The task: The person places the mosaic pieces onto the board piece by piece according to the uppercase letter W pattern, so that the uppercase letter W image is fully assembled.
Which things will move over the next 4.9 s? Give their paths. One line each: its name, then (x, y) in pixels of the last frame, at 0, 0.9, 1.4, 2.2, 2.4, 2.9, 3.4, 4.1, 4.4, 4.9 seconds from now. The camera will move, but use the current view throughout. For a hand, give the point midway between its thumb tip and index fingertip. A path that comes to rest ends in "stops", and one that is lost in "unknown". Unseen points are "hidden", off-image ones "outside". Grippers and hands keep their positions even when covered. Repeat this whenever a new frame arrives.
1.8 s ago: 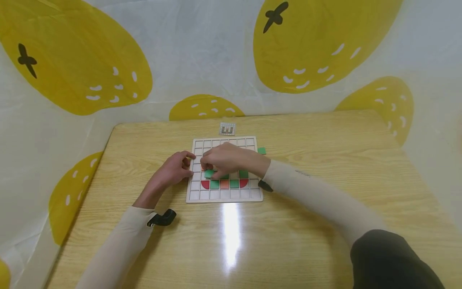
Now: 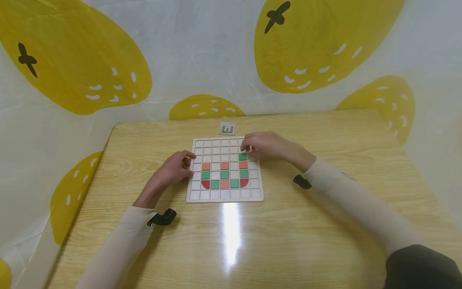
green square mosaic tile: hidden (262, 151) (264, 152) (266, 153) (265, 153) (266, 153) (263, 152) (251, 151) (244, 151) (232, 153)
right hand: (251, 154) (268, 151) (270, 153) (272, 155) (272, 155) (272, 156) (270, 154) (256, 152) (249, 152) (236, 155)

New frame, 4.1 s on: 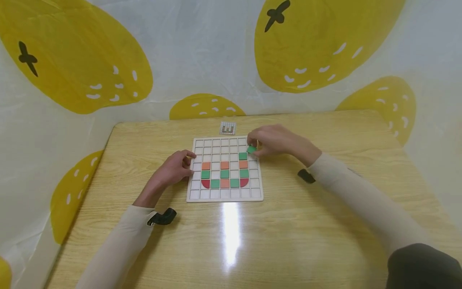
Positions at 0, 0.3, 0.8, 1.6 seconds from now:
green square mosaic tile: (251, 149) (244, 150) (232, 152) hidden
right hand: (256, 151) (249, 151) (236, 154) unknown

